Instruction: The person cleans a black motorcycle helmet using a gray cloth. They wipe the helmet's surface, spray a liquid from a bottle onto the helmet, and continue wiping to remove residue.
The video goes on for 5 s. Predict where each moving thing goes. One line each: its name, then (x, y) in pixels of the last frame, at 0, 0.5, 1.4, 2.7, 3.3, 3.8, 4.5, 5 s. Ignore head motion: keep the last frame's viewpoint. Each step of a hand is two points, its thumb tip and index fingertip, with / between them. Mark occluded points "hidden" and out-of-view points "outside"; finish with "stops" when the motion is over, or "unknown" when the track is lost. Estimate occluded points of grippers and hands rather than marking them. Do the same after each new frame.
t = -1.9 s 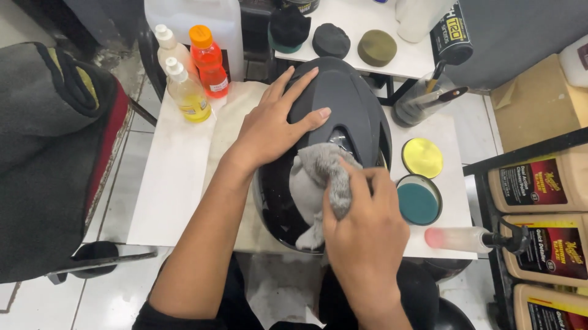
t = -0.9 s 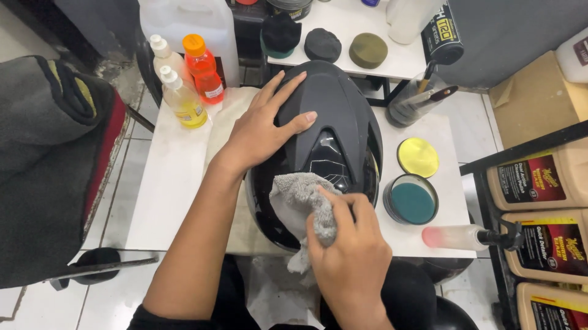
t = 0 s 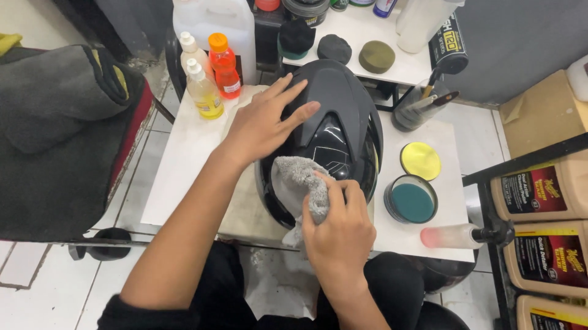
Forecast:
gray microfiber cloth: (299, 190) (294, 185) (309, 168) (309, 176) (294, 197) (270, 175) (278, 177) (285, 182)
left hand: (316, 108)/(308, 83) (323, 272)/(305, 199) (300, 189)/(331, 161) (299, 204)/(334, 182) (275, 223)/(306, 200) (276, 135)/(270, 127) (285, 146)/(272, 116) (295, 198)/(291, 178)
right hand: (314, 196)/(319, 178) (324, 191)/(323, 161) (333, 90)/(325, 73) (335, 115)/(333, 89) (333, 122)/(331, 91) (332, 120)/(328, 91) stops

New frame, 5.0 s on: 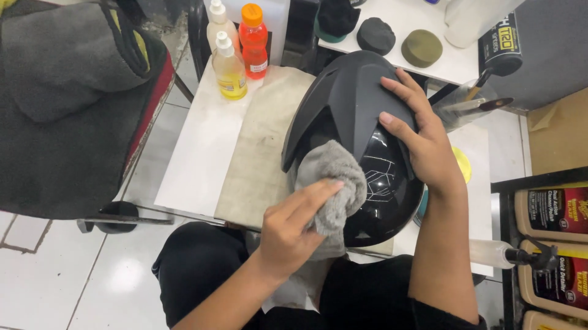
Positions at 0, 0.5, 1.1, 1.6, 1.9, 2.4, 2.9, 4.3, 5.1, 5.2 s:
gray microfiber cloth: (329, 188) (307, 175) (312, 170) (317, 180) (311, 170) (303, 172) (286, 181) (299, 173) (281, 193) (277, 204)
left hand: (338, 206)/(338, 184) (313, 139)/(303, 121) (321, 134)/(310, 110) (323, 176)/(311, 152) (314, 130)/(301, 106) (318, 170)/(304, 150) (295, 169)/(286, 160) (311, 141)/(300, 136) (286, 166)/(277, 162) (276, 178)/(271, 175)

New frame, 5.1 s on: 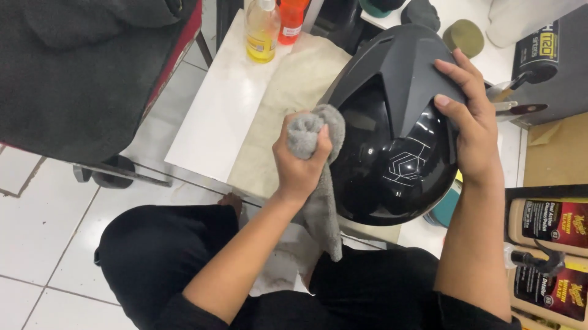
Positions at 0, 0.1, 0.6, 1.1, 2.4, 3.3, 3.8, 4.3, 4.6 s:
gray microfiber cloth: (317, 160) (307, 172) (323, 176) (303, 178) (401, 177) (417, 168) (446, 169) (391, 193) (388, 198)
black motorcycle helmet: (390, 126) (389, 126) (390, 128) (393, 124) (404, 126) (402, 122) (456, 131) (411, 129) (407, 128)
left hand: (328, 133)/(318, 128) (310, 145)/(304, 142) (331, 163)/(321, 159) (302, 171)/(292, 162) (433, 184)/(419, 162) (483, 185)/(454, 143) (474, 177)/(450, 122) (475, 89)/(442, 18) (470, 96)/(441, 34)
right hand: (443, 99)/(439, 67) (442, 101)/(439, 67) (442, 103)/(438, 69) (442, 100)/(441, 64) (448, 98)/(446, 64) (461, 92)/(449, 62) (446, 220)/(470, 143) (386, 190)/(411, 176) (393, 195)/(422, 184)

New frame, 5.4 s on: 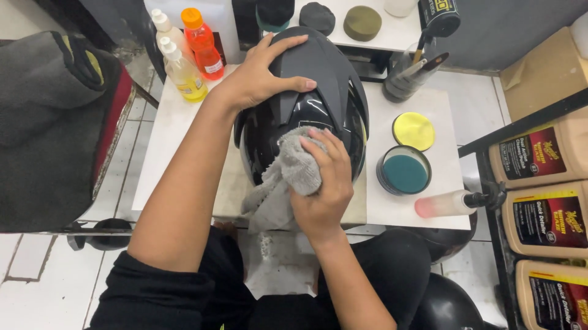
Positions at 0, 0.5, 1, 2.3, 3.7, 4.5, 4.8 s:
gray microfiber cloth: (289, 176) (281, 200) (266, 213) (268, 174) (272, 193) (274, 204) (277, 165)
left hand: (312, 87)/(304, 39) (310, 91)/(306, 46) (309, 90)/(303, 46) (308, 88)/(304, 45) (300, 73)/(302, 49) stops
right hand: (295, 166)/(301, 145) (281, 193)/(294, 179) (257, 220)/(265, 198) (279, 169)/(275, 146) (270, 196)/(276, 179) (262, 214)/(278, 187) (284, 147)/(293, 126)

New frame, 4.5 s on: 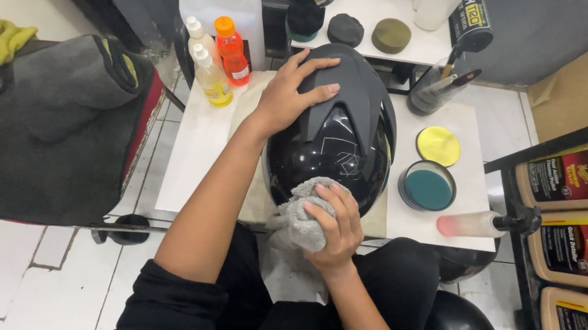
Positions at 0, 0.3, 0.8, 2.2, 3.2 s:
gray microfiber cloth: (303, 215) (310, 177) (312, 208) (356, 206) (364, 195)
right hand: (291, 225)/(308, 199) (317, 159)/(329, 139) (310, 206)/(324, 189) (370, 204)/(382, 182) (393, 178)/(401, 164)

